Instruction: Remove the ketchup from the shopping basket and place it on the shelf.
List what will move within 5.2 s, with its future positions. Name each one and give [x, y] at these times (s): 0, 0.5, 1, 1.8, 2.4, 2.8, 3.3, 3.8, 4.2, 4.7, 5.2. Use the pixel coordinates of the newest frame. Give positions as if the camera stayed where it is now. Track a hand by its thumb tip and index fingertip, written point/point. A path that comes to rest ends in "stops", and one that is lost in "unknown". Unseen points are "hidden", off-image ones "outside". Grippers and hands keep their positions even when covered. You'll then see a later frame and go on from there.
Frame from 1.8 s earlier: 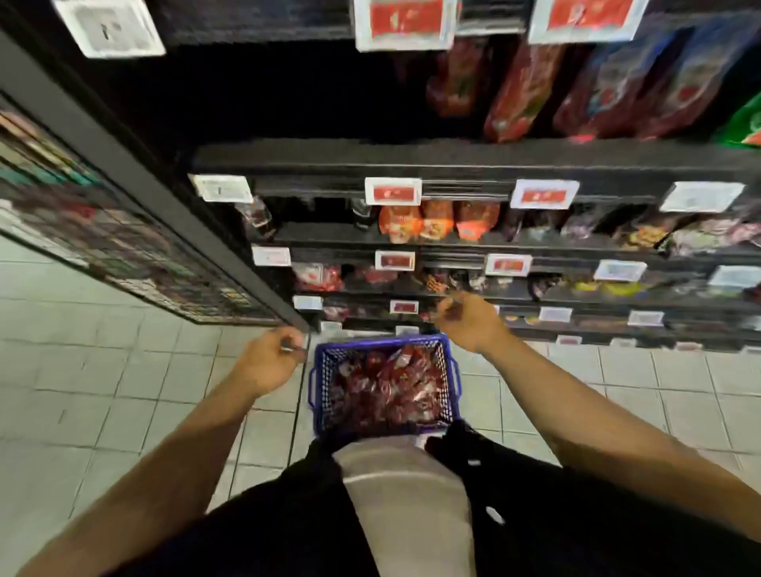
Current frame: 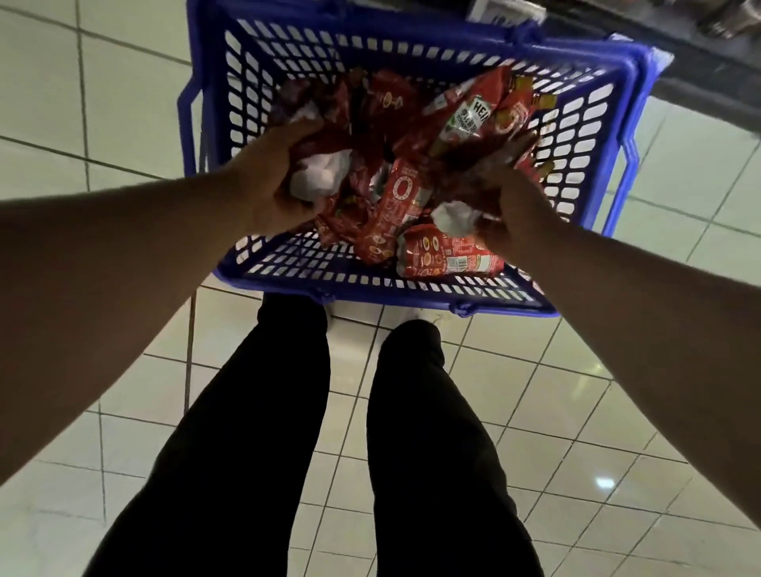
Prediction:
red Heinz ketchup pouch: [476, 184] [687, 272] hidden hidden hidden hidden hidden hidden hidden hidden hidden
right hand: [469, 175]/[463, 177] [654, 287]/[572, 237] unknown

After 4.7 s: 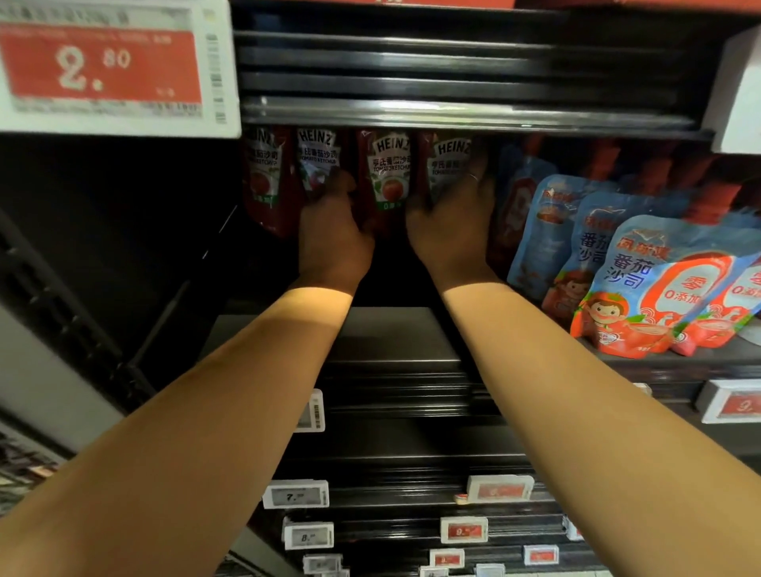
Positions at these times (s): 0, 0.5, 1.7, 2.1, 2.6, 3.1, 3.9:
left hand: [366, 224]/[351, 187] [352, 202]/[326, 176] [349, 222]/[266, 189] [314, 229]/[284, 202] [316, 267]/[311, 258] [252, 438]/[248, 432] outside
right hand: [420, 195]/[483, 145] [421, 199]/[487, 153] [387, 221]/[475, 174] [392, 223]/[468, 187] [459, 288]/[469, 284] [509, 461]/[512, 446] outside

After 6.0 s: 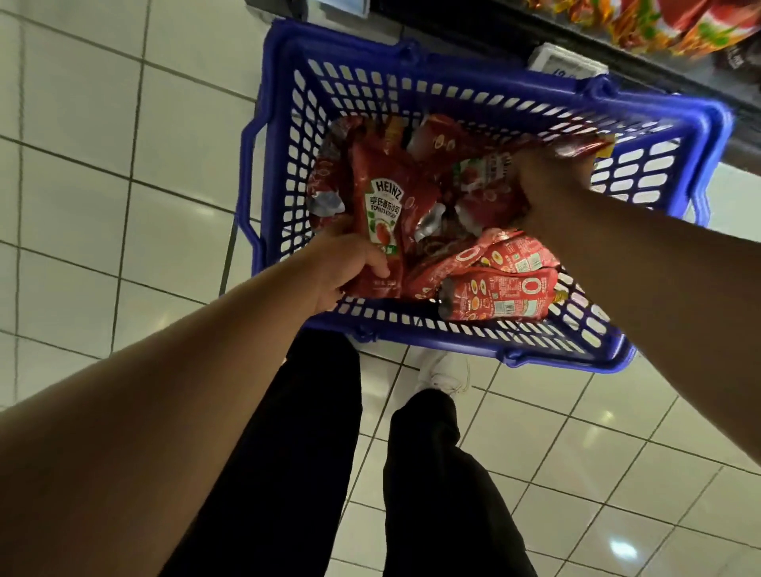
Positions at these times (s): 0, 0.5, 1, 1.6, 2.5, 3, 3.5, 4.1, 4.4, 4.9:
red Heinz ketchup pouch: [380, 214] [609, 284] hidden hidden hidden hidden hidden hidden hidden hidden
left hand: [385, 280]/[391, 244] [539, 528]/[547, 282] unknown

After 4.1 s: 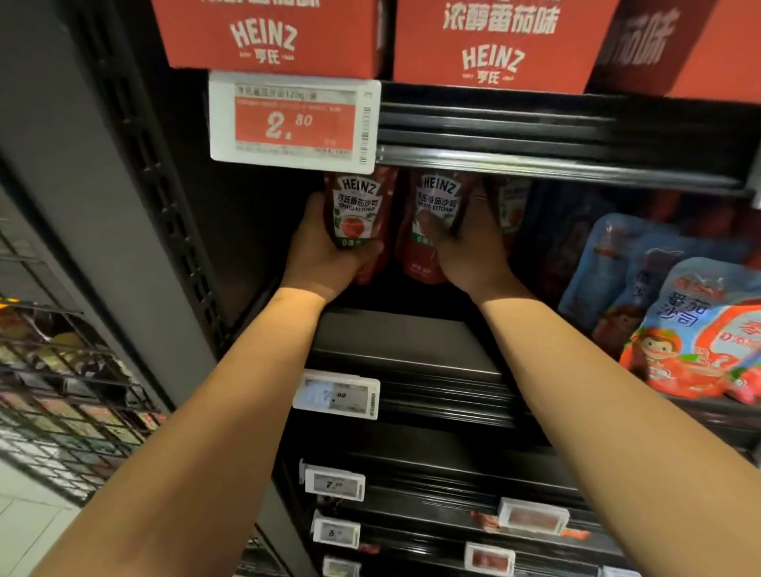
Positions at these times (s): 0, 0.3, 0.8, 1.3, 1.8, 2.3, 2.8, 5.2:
red Heinz ketchup pouch: [430, 222] [434, 218] [433, 217] [407, 209] stops
left hand: [376, 247]/[344, 201] [390, 265]/[327, 188] [372, 256]/[331, 217] [368, 261]/[325, 228] [365, 262]/[324, 238] [356, 266]/[317, 233] [344, 328]/[342, 306] outside
right hand: [422, 214]/[456, 186] [412, 257]/[450, 212] [412, 258]/[437, 229] [406, 262]/[427, 229] [411, 266]/[426, 240] [434, 271]/[450, 261] [504, 334]/[503, 321] outside

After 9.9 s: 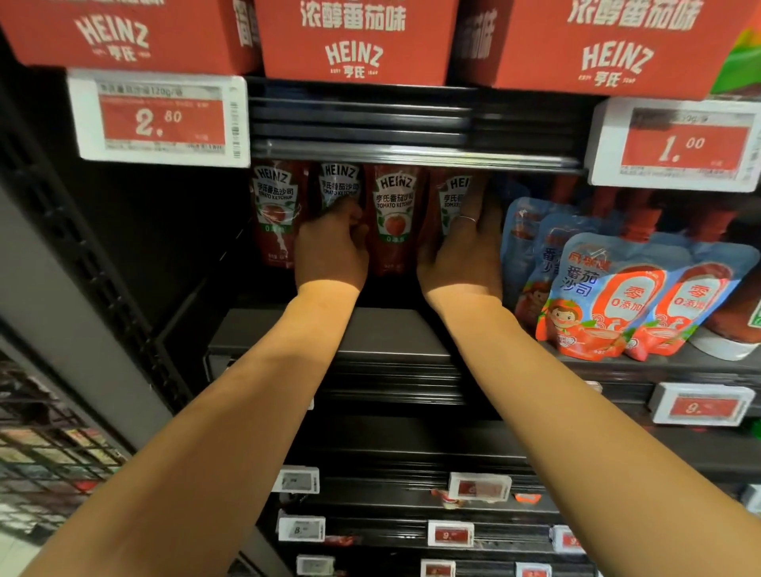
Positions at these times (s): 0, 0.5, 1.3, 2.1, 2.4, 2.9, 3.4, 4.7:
left hand: [355, 229]/[359, 217] [347, 228]/[262, 207] [345, 245]/[249, 209] [310, 263]/[290, 251] [297, 310]/[308, 303] outside outside outside
right hand: [429, 237]/[488, 177] [398, 254]/[468, 198] [389, 261]/[464, 206] [421, 293]/[446, 289] [448, 336]/[449, 318] outside outside outside

